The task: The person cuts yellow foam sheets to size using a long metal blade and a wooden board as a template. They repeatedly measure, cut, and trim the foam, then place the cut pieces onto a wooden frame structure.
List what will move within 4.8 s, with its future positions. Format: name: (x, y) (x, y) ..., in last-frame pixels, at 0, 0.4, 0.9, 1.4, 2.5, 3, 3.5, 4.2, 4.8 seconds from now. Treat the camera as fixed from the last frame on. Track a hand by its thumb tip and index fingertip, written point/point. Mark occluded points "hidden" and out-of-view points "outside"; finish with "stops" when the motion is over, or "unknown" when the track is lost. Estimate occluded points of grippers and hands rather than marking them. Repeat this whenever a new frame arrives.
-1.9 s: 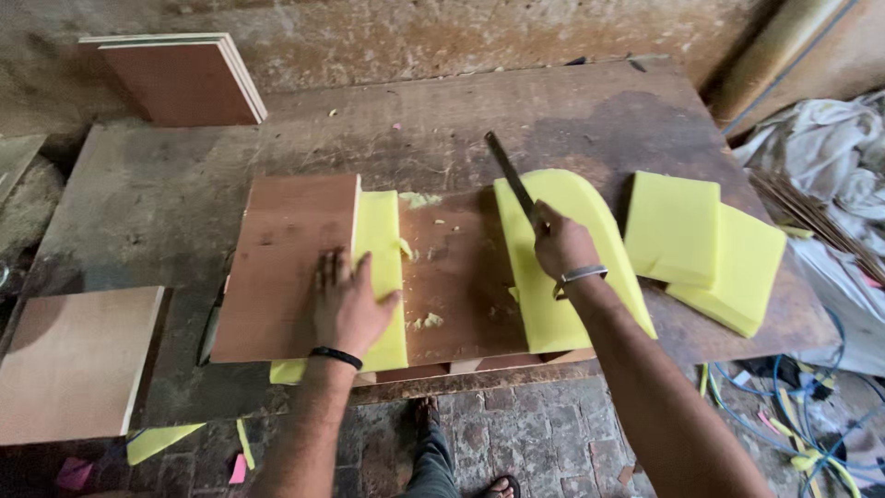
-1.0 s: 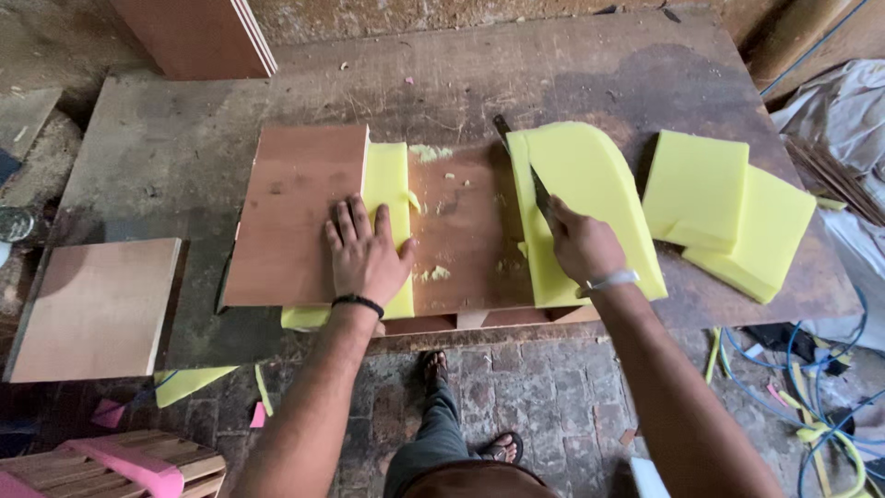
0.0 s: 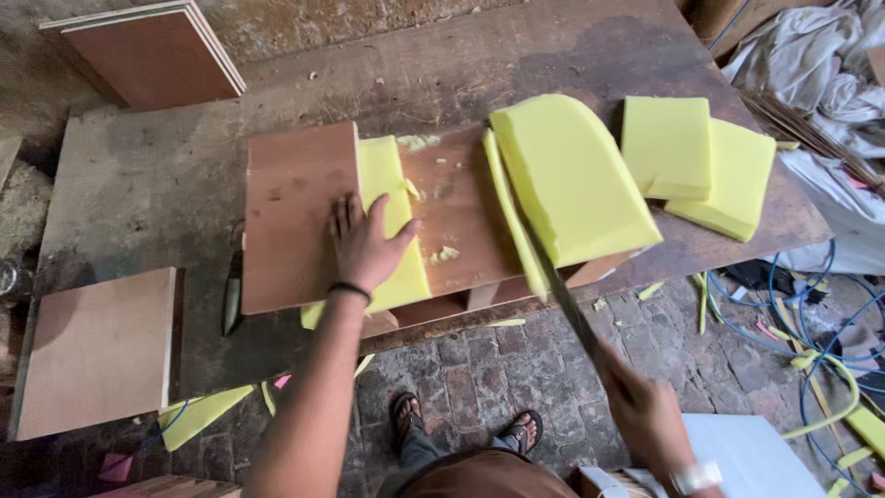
long metal blade: (571, 311) (440, 233) (304, 169) (292, 155) (333, 237) (414, 224) (496, 211) outside (657, 218)
small dark brown plywood board: (300, 214) (313, 220) (265, 275) (240, 266) stops
thin yellow foam strip: (513, 214) (513, 214) (513, 214) (513, 214) (513, 214) (513, 214) (503, 226) (788, 313) hidden
thin yellow foam strip: hidden hidden hidden hidden (401, 206) (401, 206) (482, 238) (788, 320) hidden
left hand: (413, 222)/(380, 192) (268, 242)/(273, 249) (239, 290)/(242, 311) (354, 249)/(347, 219) (365, 232)/(355, 194) (394, 248)/(383, 198) (470, 232)/(488, 188) (661, 314)/(687, 282) (558, 249)/(542, 221)
right hand: (606, 374)/(601, 338) (511, 315)/(507, 293) (392, 238)/(394, 204) (372, 235)/(380, 189) (415, 296)/(419, 270) (481, 430)/(481, 397) (500, 289)/(536, 279) (774, 386)/(766, 394) (621, 300)/(623, 300)

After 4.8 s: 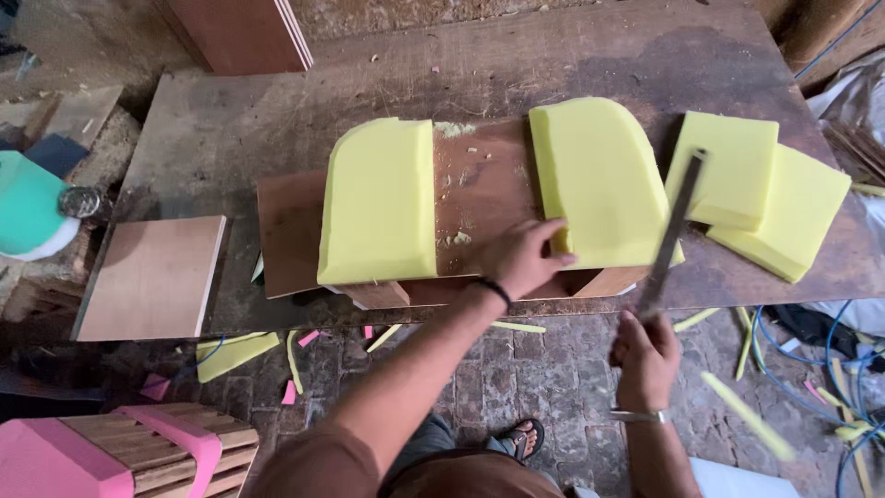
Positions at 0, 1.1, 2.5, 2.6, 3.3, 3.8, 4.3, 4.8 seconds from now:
long metal blade: (672, 235) (176, 260) (154, 224) (154, 224) hidden hidden hidden hidden
small wooden frame with two yellow foam pads: (487, 201) (394, 186) (443, 241) (443, 244) (474, 269) (489, 453) outside outside
left hand: (571, 256)/(560, 224) (230, 249)/(242, 249) (315, 198)/(330, 144) (304, 224)/(316, 155) (353, 165)/(373, 179) (487, 252)/(479, 271) outside outside
right hand: (630, 320)/(632, 321) (293, 255)/(301, 239) (398, 356)/(407, 297) (489, 358)/(510, 337) (601, 375)/(582, 376) outside outside outside

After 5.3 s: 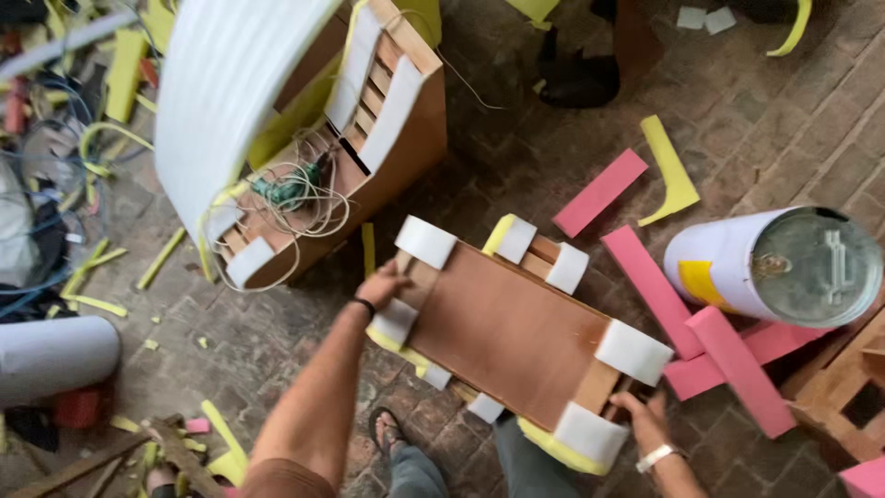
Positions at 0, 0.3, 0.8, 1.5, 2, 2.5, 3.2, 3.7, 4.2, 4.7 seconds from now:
small wooden frame with two yellow foam pads: (509, 339) (504, 341) (476, 375) (571, 159) (533, 187) (525, 67) (570, 81) (519, 89) (570, 137) (570, 137)
green electric drill with white cord: (293, 187) (293, 187) (293, 187) (293, 187) (293, 187) (293, 187) (293, 187) (293, 187) (293, 187) (199, 153)
wooden frame with white padded corners: (532, 263) (532, 263) (532, 263) (489, 246) (480, 264) (473, 196) (582, 103) stops
left hand: (407, 275)/(392, 257) (421, 289)/(395, 262) (397, 323)/(350, 300) (444, 307)/(448, 301) (422, 300)/(423, 295) (352, 345)/(356, 338) (405, 268)/(407, 264) (381, 302)/(380, 296) (307, 234)/(283, 240) (297, 196)/(299, 210)
right hand: (606, 386)/(616, 372) (608, 383)/(617, 388) (546, 398)/(579, 388) (527, 316)/(540, 288) (507, 350)/(528, 315) (500, 233)/(543, 189) (522, 227)/(576, 204) (506, 211)/(531, 186) (386, 129)/(380, 117) (358, 216)/(368, 220)

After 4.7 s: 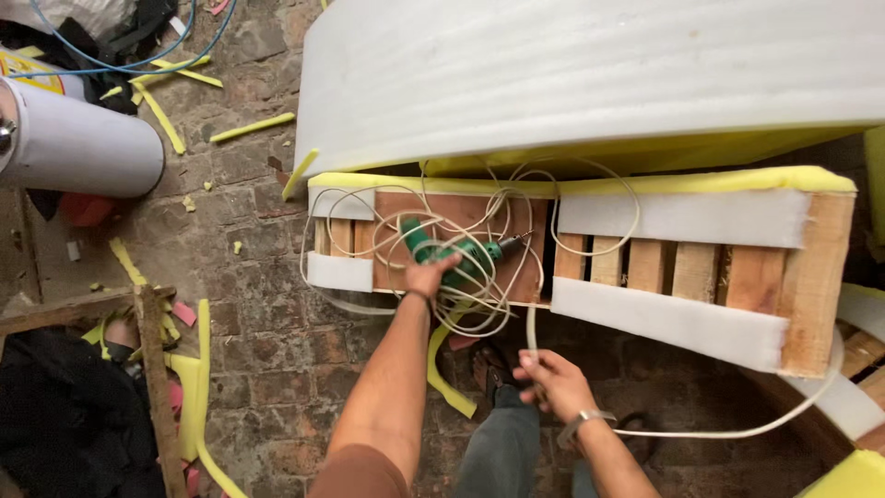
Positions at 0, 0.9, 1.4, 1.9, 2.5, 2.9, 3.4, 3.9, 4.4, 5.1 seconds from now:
green electric drill with white cord: (459, 255) outside outside outside hidden hidden hidden hidden hidden hidden
large curved wooden frame covered in yellow foam: (560, 260) (560, 260) (560, 260) (560, 260) (560, 260) (601, 263) (450, 382) outside (278, 427) (205, 418)
left hand: (459, 258)/(441, 258) outside outside outside (499, 486)/(493, 470) (466, 375)/(462, 366) outside outside outside outside
right hand: (529, 357)/(527, 352) outside outside outside outside (831, 291)/(841, 316) outside outside (303, 400)/(303, 373) (229, 439)/(225, 436)

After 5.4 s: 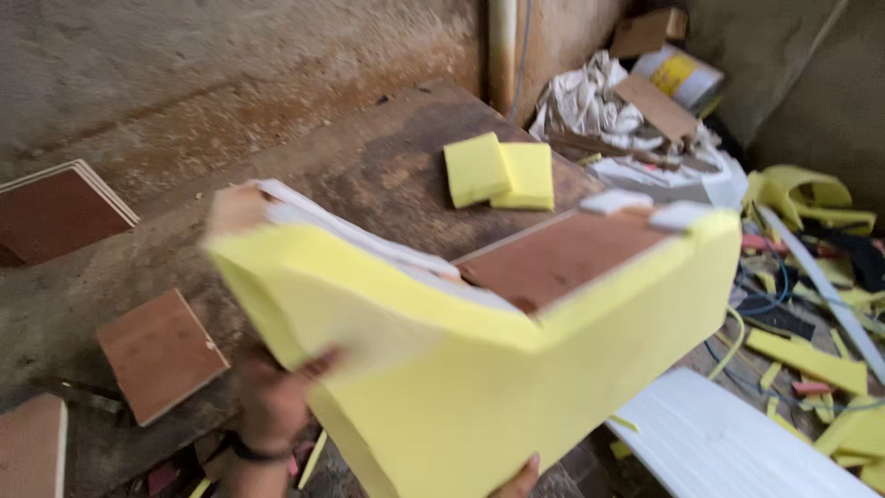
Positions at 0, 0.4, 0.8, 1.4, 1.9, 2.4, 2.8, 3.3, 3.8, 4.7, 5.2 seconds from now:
large curved wooden frame covered in yellow foam: (484, 353) (357, 261) (352, 237) (380, 254) stops
pair of rectangular yellow foam pads: (498, 173) (498, 173) (498, 173) (498, 173) (507, 161) (514, 146) (562, 144) (548, 101) (246, 143) (102, 354) (100, 360)
large square plywood board: (30, 451) (30, 451) (30, 451) (30, 451) (30, 451) (30, 451) (30, 451) (30, 451) (30, 451) (30, 451) outside
left hand: (325, 346)/(329, 340) (190, 237)/(169, 234) (290, 279)/(274, 252) (510, 187)/(491, 162) (521, 173)/(499, 156) (512, 191)/(490, 174) (498, 203)/(475, 182) (496, 204)/(485, 193) (280, 216)/(244, 228) (129, 401)/(149, 419) outside
right hand: (523, 419)/(499, 398) (307, 344)/(317, 358) (420, 385)/(417, 385) (550, 196)/(557, 204) (494, 196)/(498, 197) (511, 188)/(514, 179) (569, 163)/(579, 169) (553, 130)/(558, 135) (290, 130)/(292, 136) (319, 354)/(281, 309) (292, 289)/(273, 269)

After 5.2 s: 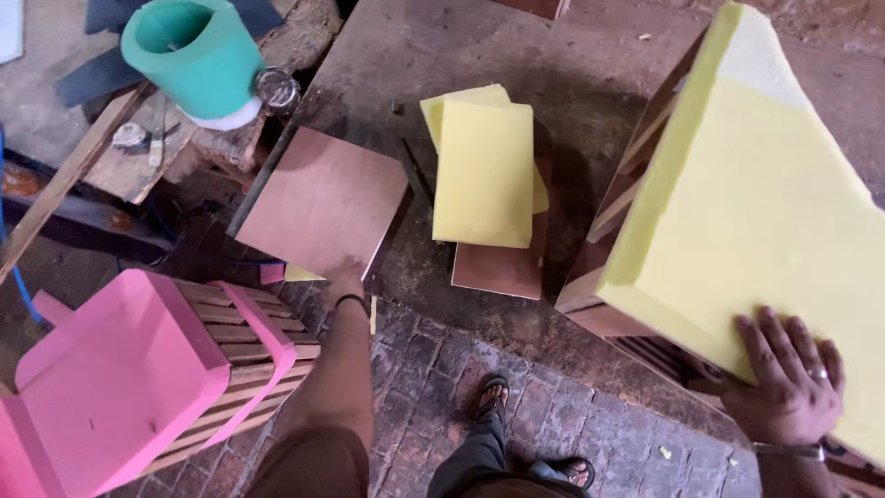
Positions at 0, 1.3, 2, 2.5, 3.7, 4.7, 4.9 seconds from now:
large square plywood board: (324, 205) (309, 192) (434, 73) outside outside outside outside
left hand: (363, 270)/(336, 291) (315, 243)/(305, 248) (395, 235)/(397, 216) (872, 384)/(836, 382) (830, 479)/outside (852, 489)/outside (848, 483)/outside
right hand: (725, 356)/(742, 324) (753, 438)/(749, 381) outside outside outside outside outside

